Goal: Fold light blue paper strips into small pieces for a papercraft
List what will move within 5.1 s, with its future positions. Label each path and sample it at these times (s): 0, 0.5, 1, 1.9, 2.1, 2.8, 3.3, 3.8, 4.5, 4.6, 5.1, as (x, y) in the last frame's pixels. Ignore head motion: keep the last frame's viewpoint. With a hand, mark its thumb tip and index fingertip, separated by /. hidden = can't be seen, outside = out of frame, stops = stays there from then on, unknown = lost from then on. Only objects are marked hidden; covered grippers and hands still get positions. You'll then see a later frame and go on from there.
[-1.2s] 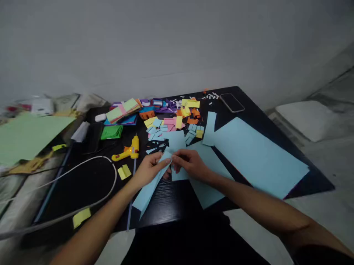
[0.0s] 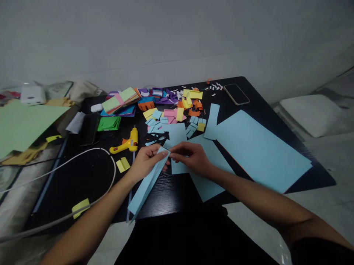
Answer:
long folded light blue paper strip: (149, 180) (150, 181) (148, 182) (149, 182) (150, 182) (151, 183) (163, 160) (166, 126) (185, 165) (185, 166) (185, 169)
left hand: (171, 152)/(167, 157) (171, 153)/(169, 158) (171, 156)/(168, 159) (171, 154)/(168, 158) (170, 154)/(168, 158) (170, 151)/(168, 159) (173, 155)/(167, 159) (140, 132)/(137, 136) (169, 150)/(164, 155) (169, 150)/(164, 157) (170, 152)/(165, 159)
right hand: (169, 157)/(169, 152) (170, 158)/(169, 154) (170, 158)/(170, 155) (169, 157)/(170, 154) (170, 155)/(169, 152) (169, 154)/(172, 157) (182, 133)/(184, 138) (192, 125)/(194, 129) (166, 155)/(168, 163) (166, 156)/(169, 163) (169, 148)/(167, 158)

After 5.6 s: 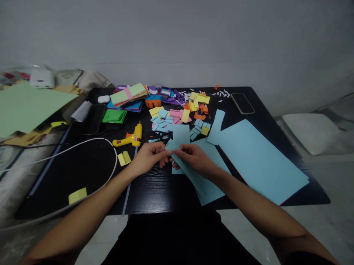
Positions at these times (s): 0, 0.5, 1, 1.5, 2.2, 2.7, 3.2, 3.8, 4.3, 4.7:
long folded light blue paper strip: (187, 170) (190, 175) (191, 182) (189, 181) (190, 176) (191, 177) (190, 177) (185, 161) (179, 161) (175, 162)
left hand: (174, 152)/(167, 158) (175, 153)/(167, 162) (178, 159)/(169, 164) (177, 157)/(168, 164) (172, 155)/(173, 150) (171, 154)/(173, 151) (172, 151)/(169, 155) (162, 141)/(160, 145) (161, 155)/(157, 153) (155, 164)/(156, 153)
right hand: (172, 150)/(177, 158) (172, 152)/(178, 160) (173, 152)/(181, 160) (172, 152)/(175, 157) (173, 150)/(176, 156) (173, 152)/(175, 158) (171, 153)/(176, 159) (172, 157)/(176, 159) (178, 165)/(178, 163) (185, 163)/(179, 161)

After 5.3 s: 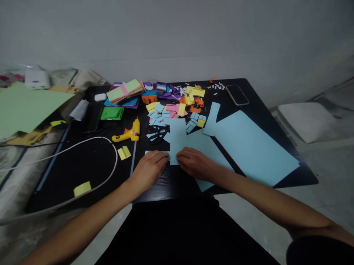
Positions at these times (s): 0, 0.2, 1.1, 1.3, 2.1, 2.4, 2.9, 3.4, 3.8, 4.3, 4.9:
long folded light blue paper strip: (175, 156) (175, 156) (175, 157) (175, 156) (175, 157) (176, 156) (176, 156) (177, 156) (177, 156) (177, 144) (171, 163)
left hand: (167, 162)/(170, 159) (166, 162)/(170, 159) (166, 165)/(172, 160) (164, 172)/(172, 160) (162, 172)/(166, 159) (157, 172)/(160, 159) (157, 172)/(159, 159) (157, 171)/(158, 159) (164, 164)/(162, 161) (173, 150)/(174, 151) (173, 140)/(169, 146)
right hand: (179, 161)/(177, 164) (178, 161)/(177, 165) (180, 161)/(178, 166) (183, 167)/(177, 163) (178, 174)/(176, 161) (170, 178)/(171, 159) (187, 171)/(188, 156) (196, 167)/(195, 156) (191, 158)/(188, 160) (190, 132)/(189, 129) (173, 142)/(176, 139)

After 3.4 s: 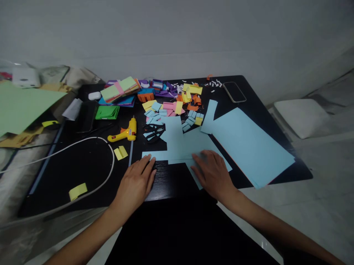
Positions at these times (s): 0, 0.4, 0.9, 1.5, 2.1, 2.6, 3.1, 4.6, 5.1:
long folded light blue paper strip: (175, 155) (175, 155) (175, 143) (169, 162) (157, 168) (153, 170) (153, 163) (157, 165) (158, 164)
left hand: (155, 170)/(156, 158) (162, 163)/(160, 160) (171, 148)/(171, 150) (171, 138)/(167, 145) (172, 145)/(163, 145) (175, 155)/(168, 155) (173, 145)/(168, 147) (171, 145)/(172, 138) (169, 144)/(172, 139)
right hand: (195, 165)/(193, 154) (189, 157)/(186, 158) (188, 130)/(187, 128) (170, 141)/(174, 138) (174, 150)/(169, 142) (173, 149)/(172, 149) (172, 142)/(173, 136) stops

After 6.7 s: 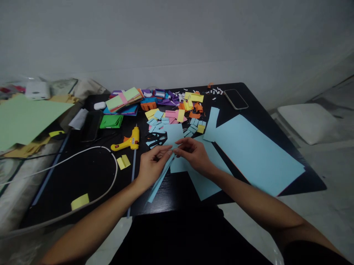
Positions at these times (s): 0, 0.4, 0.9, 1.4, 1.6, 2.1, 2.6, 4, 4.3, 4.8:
long folded light blue paper strip: (162, 175) (190, 176) (187, 164) (167, 157) (167, 163) (160, 169) (157, 173) (157, 180) stops
left hand: (173, 152)/(172, 147) (176, 151)/(172, 157) (168, 147)/(166, 149) (154, 153)/(152, 155) (159, 160)/(159, 161) (170, 163)/(166, 171) (178, 153)/(174, 161) stops
right hand: (173, 151)/(176, 144) (172, 153)/(171, 146) (171, 155)/(173, 160) (180, 162)/(183, 166) (177, 166)/(181, 169) (178, 153)/(179, 149) (178, 150)/(177, 146) (176, 157)/(176, 153) (176, 158)/(176, 153) (175, 161)/(175, 154)

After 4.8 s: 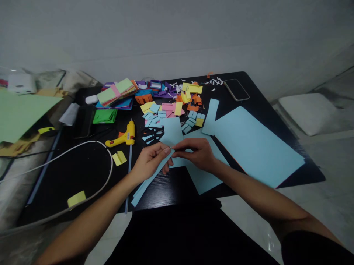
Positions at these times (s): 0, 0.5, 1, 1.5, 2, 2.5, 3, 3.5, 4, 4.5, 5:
long folded light blue paper strip: (152, 177) (151, 177) (152, 179) (150, 180) (152, 179) (156, 178) (155, 175) (168, 147) (166, 159) stops
left hand: (172, 149)/(171, 156) (173, 150)/(172, 155) (173, 150)/(172, 156) (173, 151)/(171, 156) (173, 151)/(171, 156) (173, 148)/(172, 155) (175, 151)/(174, 157) (161, 150)/(158, 157) (160, 157)/(162, 159) (155, 166)/(164, 160) (153, 172)/(163, 161)
right hand: (171, 156)/(171, 150) (173, 154)/(172, 150) (173, 153)/(172, 150) (173, 153)/(172, 151) (173, 151)/(175, 153) (174, 151)/(176, 152) (171, 150)/(174, 150) (184, 134)/(187, 136) (173, 160)/(168, 163) (176, 161)/(171, 164) (178, 164)/(170, 162)

